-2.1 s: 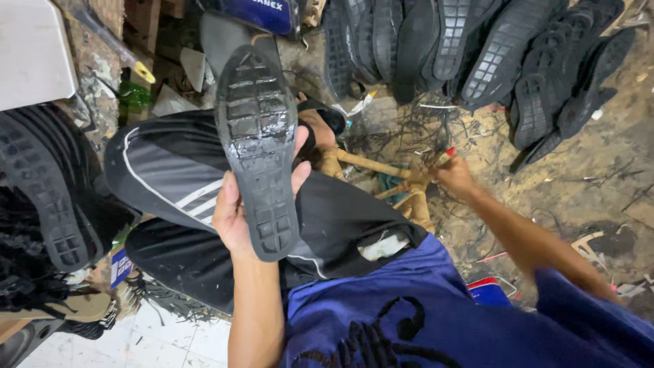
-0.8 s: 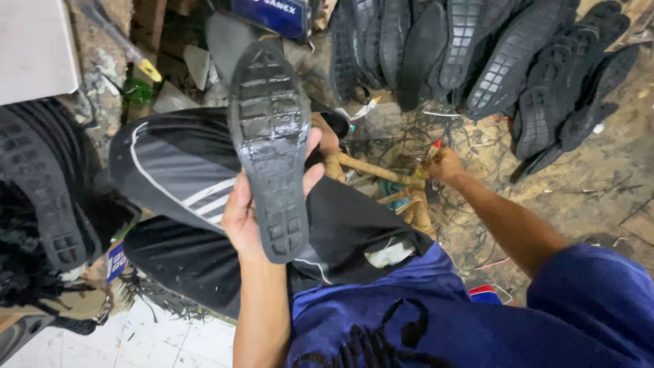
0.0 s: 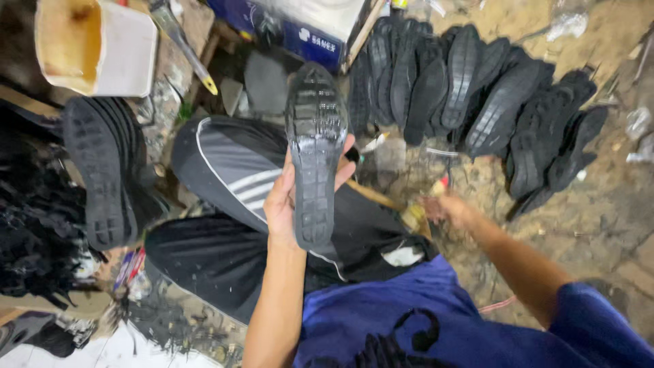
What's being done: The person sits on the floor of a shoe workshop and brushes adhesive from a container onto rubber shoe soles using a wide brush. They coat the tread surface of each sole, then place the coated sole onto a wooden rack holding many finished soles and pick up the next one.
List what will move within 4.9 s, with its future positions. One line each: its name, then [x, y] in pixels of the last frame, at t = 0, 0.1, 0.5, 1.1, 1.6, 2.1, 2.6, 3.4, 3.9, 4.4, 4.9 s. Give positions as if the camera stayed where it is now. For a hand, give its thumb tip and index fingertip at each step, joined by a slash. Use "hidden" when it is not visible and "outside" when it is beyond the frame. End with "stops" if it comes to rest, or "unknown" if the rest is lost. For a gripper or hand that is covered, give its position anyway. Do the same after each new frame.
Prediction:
black rubber shoe sole: [315, 155] [307, 161] [295, 170] [247, 206] [251, 188] [253, 191] [256, 179] stops
wide brush with red-tipped handle: [427, 201] [452, 200] [450, 120] [431, 111] [433, 179] [442, 183] [342, 66] [155, 150] [160, 135] [155, 124] [156, 151]
left hand: [285, 170]/[312, 126] [277, 169]/[301, 124] [265, 175]/[299, 145] [219, 215]/[239, 169] [232, 199]/[227, 170] [238, 197]/[221, 177] [224, 206]/[202, 194] [122, 226]/[124, 219] [138, 219]/[146, 205] [218, 177]/[219, 188] [226, 181]/[226, 183]
right hand: [418, 193]/[413, 190] [424, 191]/[418, 183] [449, 112]/[444, 116] [423, 110]/[426, 106] [432, 177]/[420, 185] [431, 176]/[436, 174] [344, 56]/[341, 50] [148, 147]/[146, 140] [151, 124]/[152, 126] [155, 125]/[149, 113] [173, 170]/[154, 145]

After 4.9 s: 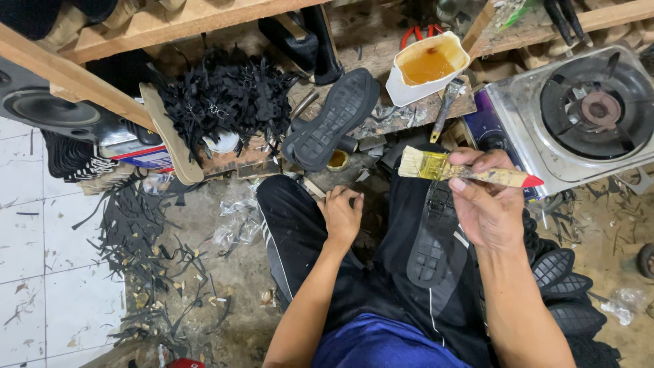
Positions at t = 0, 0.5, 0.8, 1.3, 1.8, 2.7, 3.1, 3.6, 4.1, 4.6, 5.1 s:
wide brush with red-tipped handle: [469, 172] [465, 168] [455, 174] [449, 180] [451, 178] [486, 167] [517, 179] [557, 186] [557, 186] [558, 183] [555, 180]
left hand: [361, 199]/[358, 199] [366, 187]/[361, 172] [384, 185]/[392, 172] [374, 182]/[379, 175] [379, 182]/[383, 169] [344, 156]/[359, 149] [377, 128]/[388, 110] [488, 21]/outside [451, 17]/outside [464, 5]/outside [469, 7]/outside
right hand: [456, 187]/[478, 170] [447, 181]/[468, 163] [431, 184]/[449, 166] [423, 191]/[435, 174] [425, 188]/[439, 172] [459, 175]/[484, 162] [490, 181]/[521, 172] [529, 190]/[564, 184] [527, 189]/[561, 181] [530, 185]/[563, 177] [525, 182]/[560, 174]

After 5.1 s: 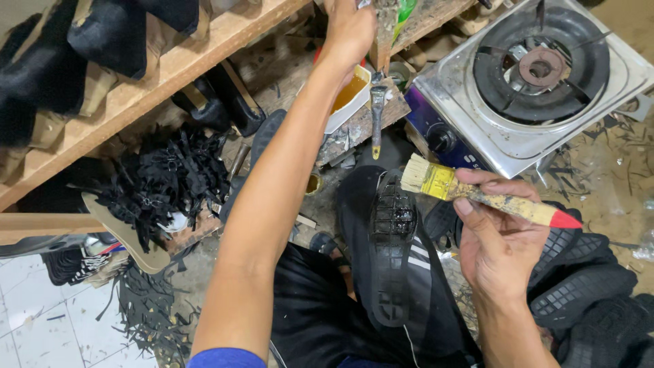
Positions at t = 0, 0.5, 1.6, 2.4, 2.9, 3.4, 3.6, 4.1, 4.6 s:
black rubber shoe sole: [392, 245] [392, 245] [392, 245] [385, 259] [298, 329] [240, 358] [258, 316] [260, 272] [268, 267]
wide brush with red-tipped handle: [488, 198] [489, 200] [510, 192] [475, 195] [436, 243] [374, 261] [370, 233] [372, 132] [388, 53]
left hand: [366, 14]/outside [366, 16]/outside [351, 78]/[362, 67] [385, 280]/[365, 227] outside/[265, 291] [201, 365]/[229, 317] [221, 313]/[239, 278] [215, 282]/[225, 219] [225, 268]/[236, 212]
right hand: [459, 206]/[491, 191] [461, 208]/[491, 194] [496, 192]/[514, 185] [495, 194]/[477, 181] [453, 253]/[431, 228] [378, 265]/[364, 244] [378, 230]/[368, 216] [378, 122]/[363, 119] [368, 70]/[367, 60]

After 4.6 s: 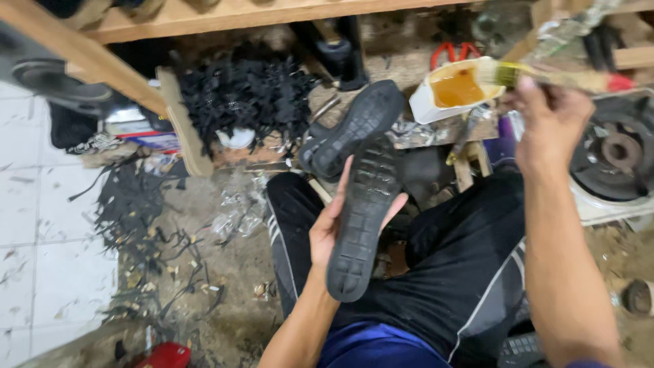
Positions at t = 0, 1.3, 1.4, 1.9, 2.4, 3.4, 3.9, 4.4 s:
black rubber shoe sole: [363, 215] [380, 217] [382, 219] [378, 236] [375, 239] [375, 226] [355, 225] [361, 215]
wide brush with red-tipped handle: [552, 78] [522, 120] [495, 172] [431, 236] [428, 249] [394, 313] [489, 78] [506, 74]
left hand: [338, 198]/[352, 154] [329, 193]/[369, 162] [329, 193]/[372, 163] [323, 215]/[370, 172] [297, 218]/[367, 184] [293, 209]/[373, 184] [311, 213]/[346, 197] [306, 206]/[354, 178]
right hand: [523, 84]/[525, 75] [492, 141]/[494, 127] [455, 180]/[461, 171] [410, 227]/[414, 210] [408, 242]/[409, 232] [397, 294]/[388, 276] [481, 93]/[490, 89] [501, 95]/[511, 93]

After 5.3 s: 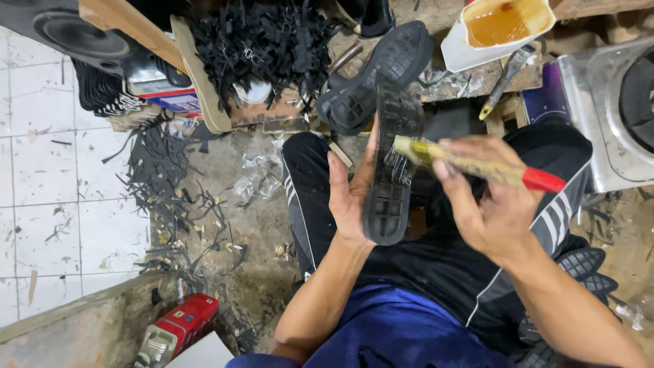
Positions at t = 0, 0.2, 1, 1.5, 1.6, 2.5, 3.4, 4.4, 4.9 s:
black rubber shoe sole: [393, 162] [393, 157] [406, 152] [400, 153] [405, 147] [383, 161] [419, 165] [410, 186] [406, 189]
wide brush with red-tipped handle: [475, 166] [444, 202] [462, 214] [420, 297] [408, 273] outside [430, 285] [477, 256] [509, 240]
left hand: [329, 151]/[390, 114] [320, 153]/[389, 116] [324, 142]/[408, 118] [318, 134]/[407, 111] [322, 131]/[409, 109] [325, 139]/[389, 120] [348, 133]/[427, 131] [332, 140]/[429, 149] [314, 147]/[418, 144]
right hand: [436, 166]/[438, 153] [417, 197]/[413, 180] [430, 217]/[429, 196] [386, 291]/[379, 277] [397, 293]/[386, 275] [554, 21]/[549, 12] [438, 265]/[418, 262] [461, 276]/[451, 263] [506, 231]/[508, 205]

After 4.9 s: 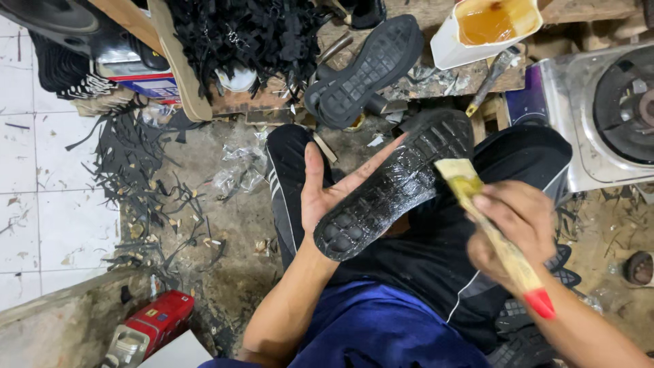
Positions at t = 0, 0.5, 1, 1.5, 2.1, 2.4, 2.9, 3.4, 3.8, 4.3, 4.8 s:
black rubber shoe sole: [394, 184] [400, 177] [394, 194] [385, 195] [384, 190] [350, 137] [319, 102] [329, 115] [247, 134] outside outside
wide brush with red-tipped handle: [493, 235] [568, 247] [504, 245] [542, 254] [460, 281] [549, 170] [534, 182] [390, 235] [449, 145] [441, 139] [460, 141]
left hand: [302, 139]/[409, 139] [306, 157]/[391, 159] [301, 164]/[395, 164] [291, 164]/[393, 164] [314, 150]/[399, 136] [278, 111]/[366, 88] [252, 68]/[315, 61] [269, 103]/[307, 54] [174, 94]/[222, 65] outside outside
right hand: [489, 227]/[492, 201] [551, 227]/[568, 220] [478, 279]/[462, 256] [498, 215]/[502, 219] [419, 258]/[414, 247] [532, 173]/[538, 162] [490, 182]/[494, 172] [387, 228]/[385, 213] [424, 156]/[423, 141] [426, 148]/[423, 138] [443, 144]/[445, 134]

